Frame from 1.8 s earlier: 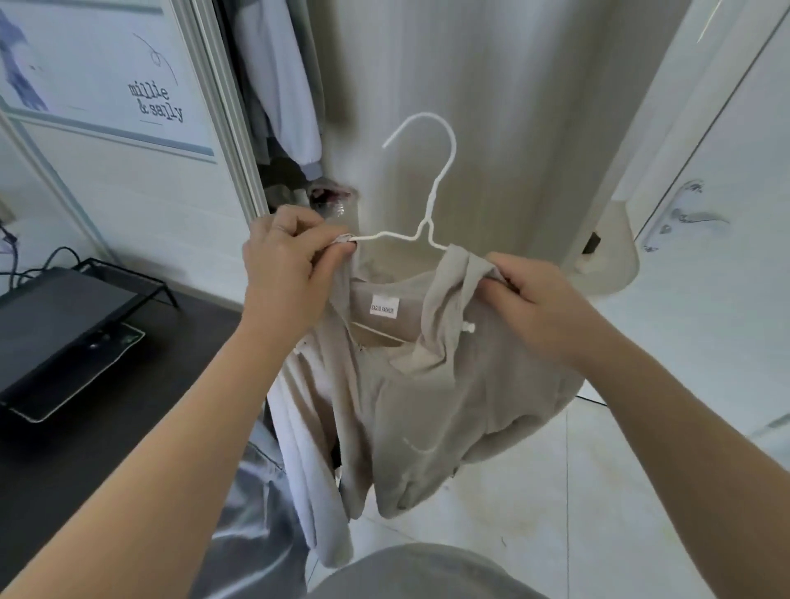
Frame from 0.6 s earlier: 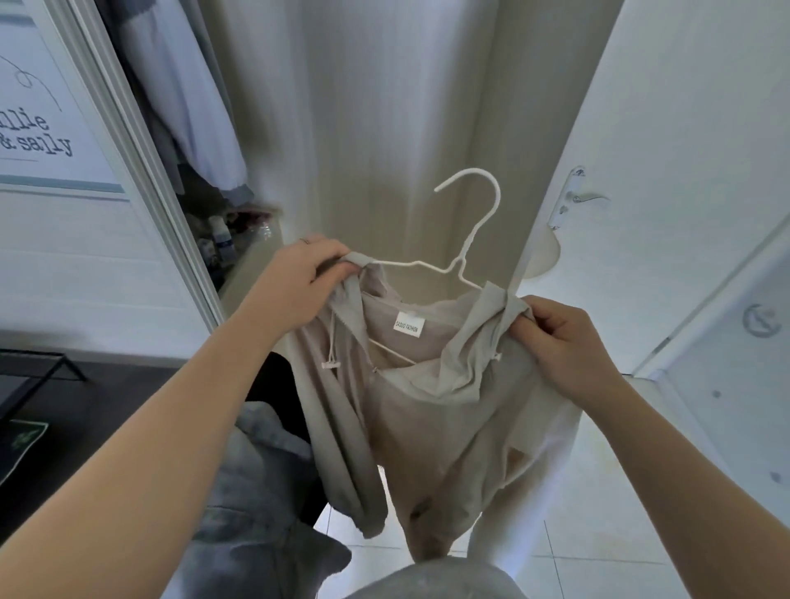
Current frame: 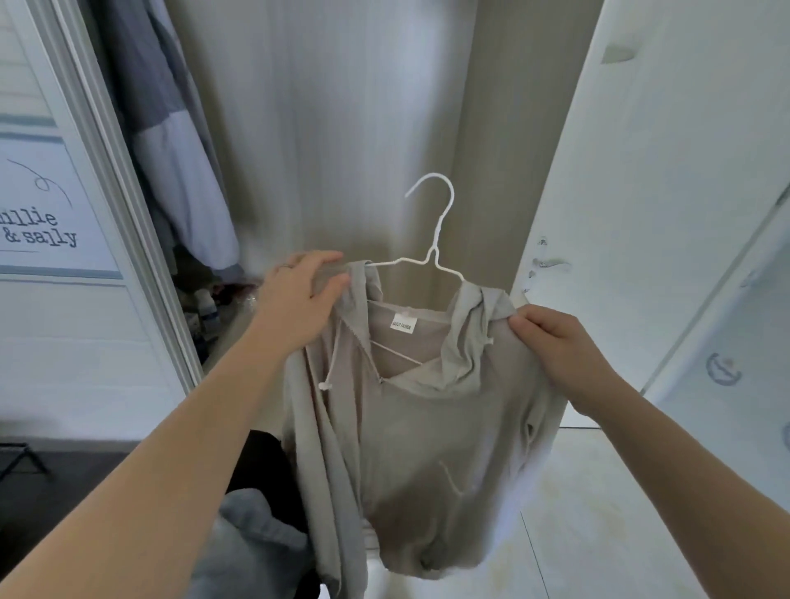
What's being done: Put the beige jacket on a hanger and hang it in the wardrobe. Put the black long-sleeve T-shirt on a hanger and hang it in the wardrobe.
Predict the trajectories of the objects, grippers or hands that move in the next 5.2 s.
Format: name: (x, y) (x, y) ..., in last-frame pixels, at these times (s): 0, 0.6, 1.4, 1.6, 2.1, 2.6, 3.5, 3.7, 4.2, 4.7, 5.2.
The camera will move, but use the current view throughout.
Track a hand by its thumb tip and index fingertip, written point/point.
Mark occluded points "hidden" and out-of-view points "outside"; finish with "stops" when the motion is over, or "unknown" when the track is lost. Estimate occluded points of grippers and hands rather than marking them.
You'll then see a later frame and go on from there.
beige hooded jacket: (420, 420) (411, 291) (368, 53) (362, 28) (331, 40) (278, 47) (190, 32) (188, 43) (226, 1) hidden hidden
white wire hanger: (432, 257) (408, 76) outside outside outside outside outside outside outside hidden hidden
left hand: (343, 274)/(341, 259) (391, 178)/(390, 192) outside outside outside/(291, 5) (219, 4)/(219, 10) outside outside outside unknown
right hand: (510, 315)/(516, 343) (406, 127)/(413, 131) outside outside outside outside outside outside outside unknown

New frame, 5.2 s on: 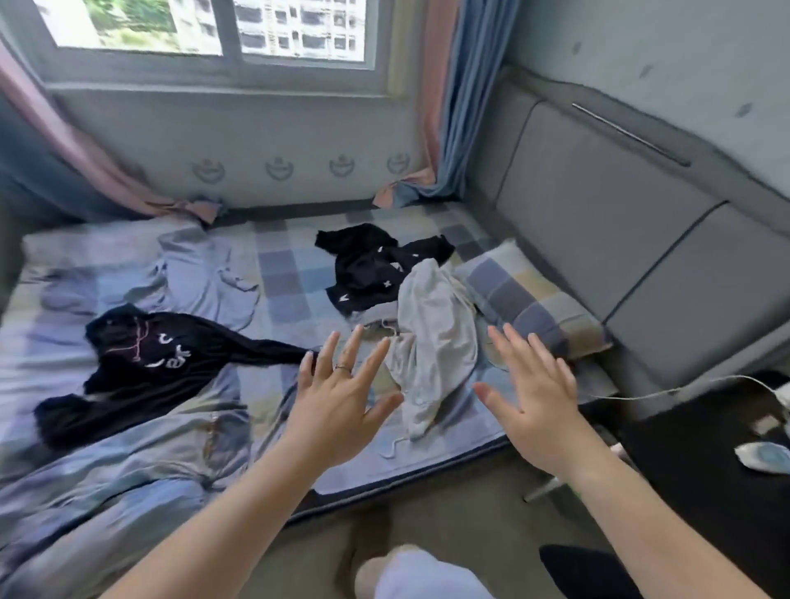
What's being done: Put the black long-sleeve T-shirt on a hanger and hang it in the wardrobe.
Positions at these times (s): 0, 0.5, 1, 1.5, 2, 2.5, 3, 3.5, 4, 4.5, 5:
black long-sleeve T-shirt: (154, 364) (154, 364) (154, 364) (154, 364) (167, 382) (164, 385) (176, 357) (253, 362) (300, 336) (227, 322) (195, 322)
left hand: (398, 393)/(386, 334) (285, 345)/(269, 321) (191, 335)/(179, 323) (122, 346)/(115, 341) (103, 331)/(95, 341) (132, 356)/(133, 349) (154, 337)/(165, 356) (235, 346)/(244, 323) (273, 291)/(268, 294) (203, 258)/(195, 261) (150, 271)/(154, 272)
right hand: (481, 381)/(489, 322) (337, 309)/(339, 277) (246, 309)/(251, 286) (162, 327)/(167, 310) (132, 331)/(132, 313) (146, 328)/(148, 325) (182, 326)/(177, 319) (269, 321)/(265, 304) (338, 303)/(335, 299) (230, 313)/(242, 291) (163, 222)/(177, 236)

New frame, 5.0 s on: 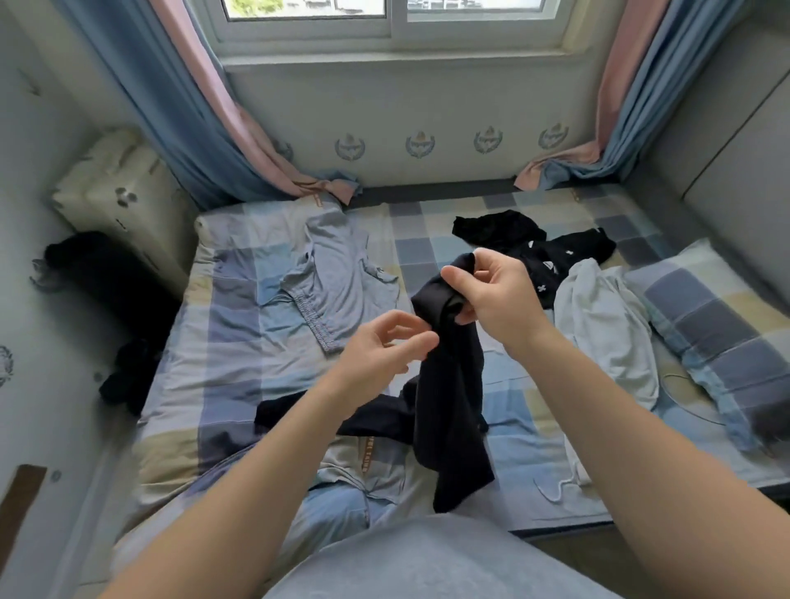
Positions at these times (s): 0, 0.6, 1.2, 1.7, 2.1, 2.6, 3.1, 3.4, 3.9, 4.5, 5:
black long-sleeve T-shirt: (447, 383) (389, 362) (310, 398) (344, 378) (378, 392) (412, 369) (365, 405) (377, 394) (412, 359) (373, 413) (383, 409)
left hand: (433, 336)/(428, 332) (321, 322)/(330, 325) (319, 257)/(335, 258) (258, 235)/(267, 247) (366, 325)/(369, 309) (383, 347)/(388, 351) (365, 297)/(372, 306) (328, 291)/(335, 305) (404, 408)/(384, 380) (333, 320)/(335, 341) (331, 310)/(352, 328)
right hand: (445, 270)/(456, 287) (469, 223)/(461, 233) (342, 344)/(329, 322) (448, 342)/(452, 340) (429, 294)/(420, 306) (422, 236)/(424, 200) (376, 382)/(369, 370) (409, 365)/(409, 385) (425, 273)/(412, 283) (388, 346)/(396, 307) (398, 334)/(395, 354)

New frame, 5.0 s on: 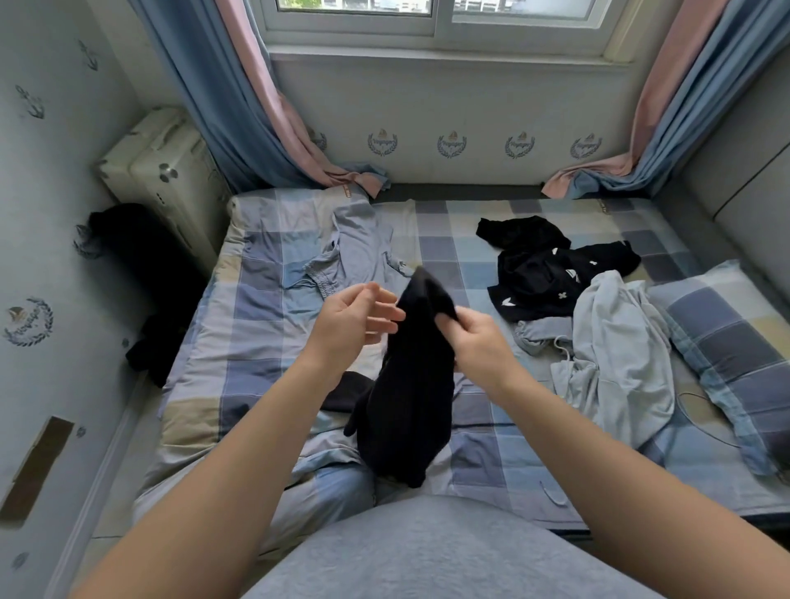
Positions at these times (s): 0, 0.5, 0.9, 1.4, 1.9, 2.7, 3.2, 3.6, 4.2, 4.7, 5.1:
black long-sleeve T-shirt: (410, 389) (441, 342) (412, 353) (429, 369) (377, 386) (540, 412) outside outside hidden hidden hidden
left hand: (376, 287)/(393, 305) (433, 355)/(432, 343) (369, 299)/(368, 321) (350, 300)/(359, 319) (385, 290)/(390, 306) (498, 427)/(495, 404) (657, 491)/(666, 514) outside unknown
right hand: (435, 316)/(431, 334) (485, 266)/(456, 274) (523, 271)/(499, 283) (551, 282)/(544, 294) (413, 337)/(408, 347) (649, 349)/(616, 341) outside outside unknown

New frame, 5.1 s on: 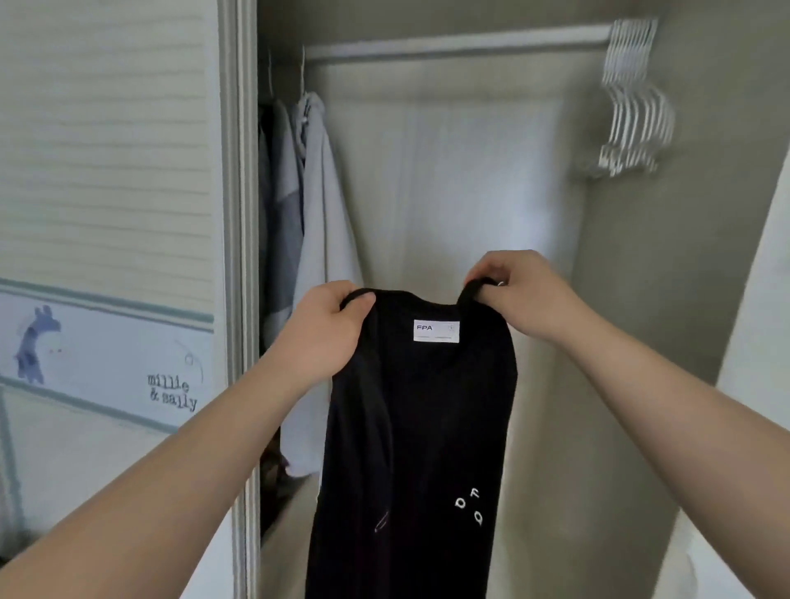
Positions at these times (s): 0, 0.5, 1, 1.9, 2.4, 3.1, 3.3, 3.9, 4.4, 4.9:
black long-sleeve T-shirt: (417, 451) (452, 250) (476, 216) (403, 209) (214, 188) hidden hidden hidden hidden hidden
white wire hanger: hidden hidden hidden (546, 51) (431, 59) hidden hidden hidden hidden hidden
left hand: (368, 290)/(372, 319) (428, 74)/(425, 96) (485, 65)/(479, 74) (387, 6)/(387, 27) outside unknown
right hand: (475, 293)/(463, 292) (534, 95)/(530, 96) (617, 87)/(616, 66) (588, 39)/(582, 48) outside unknown

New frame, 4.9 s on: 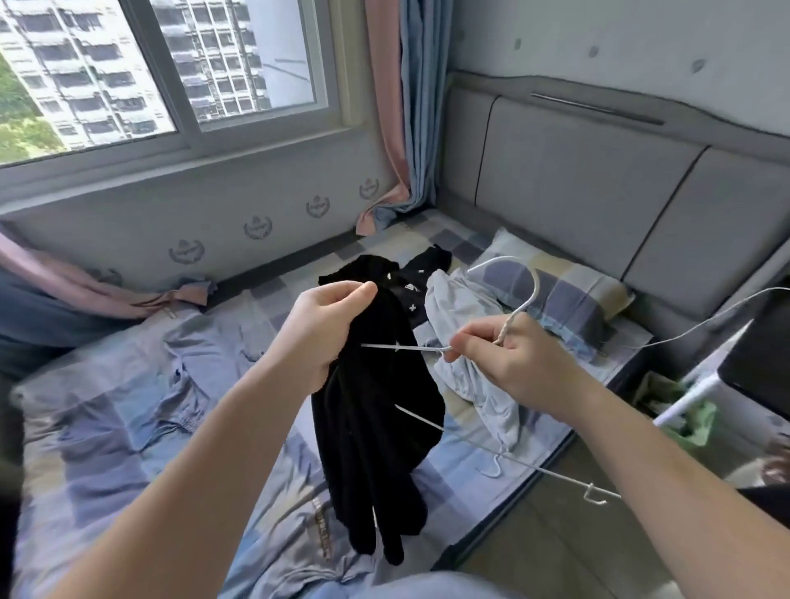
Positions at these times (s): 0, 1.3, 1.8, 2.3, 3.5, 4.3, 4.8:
black long-sleeve T-shirt: (370, 414) (406, 462) (391, 467) (385, 470) (417, 504) (438, 501) (414, 474)
white wire hanger: (475, 383) (469, 391) (426, 363) (411, 377) (445, 411) (484, 399) (476, 402)
left hand: (375, 287)/(386, 298) (437, 384)/(438, 384) (391, 365)/(395, 375) (379, 380)/(389, 396) (343, 422)/(354, 413) (323, 420)/(328, 404) (297, 351)/(324, 350)
right hand: (458, 335)/(451, 359) (450, 337)/(466, 387) (441, 413)/(437, 392) (418, 469)/(412, 461) (443, 410)/(457, 410) (492, 377)/(506, 408) (481, 385)/(498, 415)

